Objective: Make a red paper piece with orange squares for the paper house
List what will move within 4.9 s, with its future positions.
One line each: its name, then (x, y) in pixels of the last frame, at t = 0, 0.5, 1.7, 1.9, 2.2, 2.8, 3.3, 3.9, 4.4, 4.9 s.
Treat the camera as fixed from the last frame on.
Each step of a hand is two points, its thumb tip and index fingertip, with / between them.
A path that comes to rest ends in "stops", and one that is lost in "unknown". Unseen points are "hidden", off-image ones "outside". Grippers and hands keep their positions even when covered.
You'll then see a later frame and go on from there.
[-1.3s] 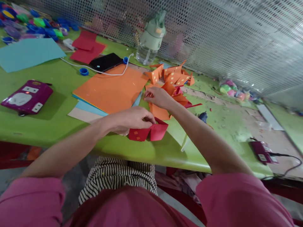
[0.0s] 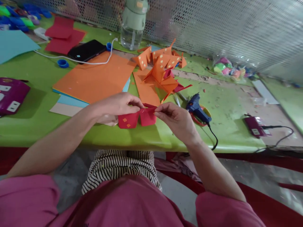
blue hot glue gun: (196, 107) (196, 107) (196, 107) (196, 107) (196, 107) (196, 107) (194, 105) (180, 135) (174, 137) (169, 138)
tiny orange paper square: (154, 112) (144, 111) hidden hidden hidden (144, 110) stops
right hand: (154, 111)/(155, 112) (145, 111)/(146, 111) (146, 123)/(142, 111) (144, 124)/(141, 110) (144, 122)/(142, 106) (173, 98)/(171, 97) (189, 112)/(193, 108) (172, 143)/(172, 135) (164, 143)/(167, 132) (161, 144)/(166, 134)

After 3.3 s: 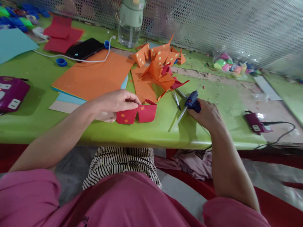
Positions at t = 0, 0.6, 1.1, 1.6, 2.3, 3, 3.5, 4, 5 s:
blue hot glue gun: (192, 102) (176, 129) (171, 131) (166, 132) (164, 132) (164, 131) (197, 111) (189, 95) (189, 95)
right hand: (188, 108)/(192, 104) (169, 137)/(170, 131) (161, 138)/(165, 128) (158, 139)/(163, 130) (157, 137)/(163, 130) (156, 136)/(164, 130) (181, 116)/(196, 111) (188, 99)/(199, 96) (133, 80)/(134, 79)

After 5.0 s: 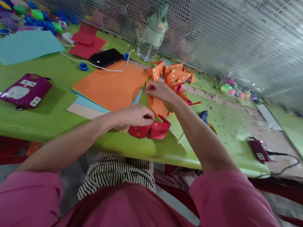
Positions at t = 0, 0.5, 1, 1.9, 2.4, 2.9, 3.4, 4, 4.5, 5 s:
tiny orange paper square: hidden hidden hidden hidden hidden hidden hidden (151, 90) (161, 138) (160, 135)
right hand: (146, 92)/(147, 92) (145, 92)/(144, 92) (145, 92)/(144, 93) (147, 92)/(146, 92) (146, 93)/(145, 92) (150, 92)/(148, 92) (149, 93)/(147, 92) (152, 93)/(151, 93) (161, 137)/(166, 135) (162, 136)/(166, 135)

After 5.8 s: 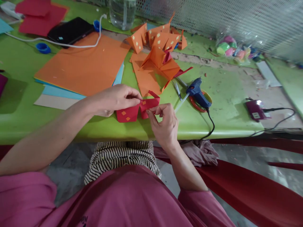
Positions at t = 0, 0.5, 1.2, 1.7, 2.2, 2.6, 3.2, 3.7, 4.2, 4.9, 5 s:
red folded paper piece: (139, 110) (139, 110) (139, 109) (139, 110) (139, 110) (140, 108) (137, 106) (140, 104) (135, 100) (136, 105) (135, 103)
orange and red folded paper bundle: (162, 63) (162, 63) (162, 63) (162, 63) (162, 63) (162, 63) (162, 63) (162, 63) (162, 63) (165, 57) (161, 56)
tiny orange paper square: (144, 103) (144, 103) (144, 102) (144, 102) (144, 102) (144, 101) (142, 98) (144, 95) (138, 91) (141, 99) (140, 97)
tiny orange paper square: (147, 110) (146, 112) (147, 112) (148, 110) (147, 110) (148, 108) hidden hidden (142, 97) (144, 104) (143, 102)
left hand: (139, 103)/(141, 106) (139, 102)/(141, 106) (139, 103)/(141, 106) (139, 102)/(142, 106) (139, 102)/(141, 106) (139, 101)/(141, 104) (142, 102)/(141, 107) (144, 100)/(143, 103) (140, 97)/(139, 100) (140, 105)/(133, 108) (139, 103)/(133, 107)
right hand: (150, 111)/(155, 116) (149, 111)/(153, 114) (152, 112)/(154, 116) (152, 109)/(154, 116) (149, 108)/(151, 114) (150, 119)/(150, 109) (143, 125)/(145, 107) (142, 123)/(146, 100) (168, 99)/(163, 87) (148, 72)/(146, 65) (161, 71)/(159, 64)

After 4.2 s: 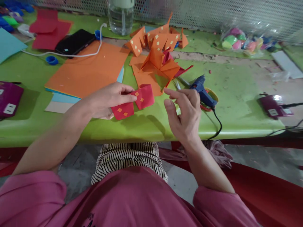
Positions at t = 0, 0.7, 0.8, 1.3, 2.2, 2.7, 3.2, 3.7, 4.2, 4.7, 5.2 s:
blue hot glue gun: (202, 90) (202, 90) (202, 90) (198, 91) (167, 118) (163, 117) (162, 117) stops
tiny orange paper square: (137, 94) (141, 101) (139, 99) (134, 93) stops
tiny orange paper square: (142, 100) (144, 106) (142, 105) (139, 99) stops
left hand: (139, 100)/(139, 102) (139, 107)/(134, 110) (138, 105)/(133, 109) (136, 100)/(135, 101) stops
right hand: (165, 100)/(161, 89) (147, 74)/(146, 68) (160, 72)/(158, 66) (195, 100)/(198, 88) (162, 124)/(163, 117) (158, 123)/(159, 116) (158, 123)/(159, 116) (157, 123)/(158, 115) stops

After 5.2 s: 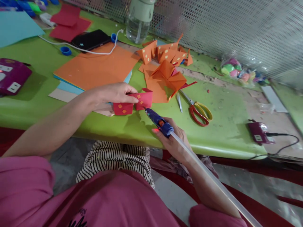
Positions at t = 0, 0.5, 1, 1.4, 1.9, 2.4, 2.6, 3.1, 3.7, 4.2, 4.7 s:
blue hot glue gun: (160, 123) (202, 105) (197, 99) (192, 92) stops
orange and red folded paper bundle: (169, 75) (169, 75) (169, 75) (176, 74) (175, 72) stops
small flat orange paper sheet: (155, 87) (155, 87) (155, 87) (161, 91) (161, 91) (157, 85) stops
tiny orange paper square: hidden hidden hidden hidden hidden hidden hidden (152, 81) (158, 90) (150, 111) (147, 110)
right hand: (153, 127)/(156, 120) (192, 114)/(202, 103) (167, 84)/(169, 79) (155, 84)/(152, 74) (156, 85)/(153, 76) (151, 80)/(151, 81) (152, 81)/(152, 83) (151, 82)/(150, 81) (157, 88)/(159, 91) (151, 110)/(152, 113) (148, 110)/(149, 113)

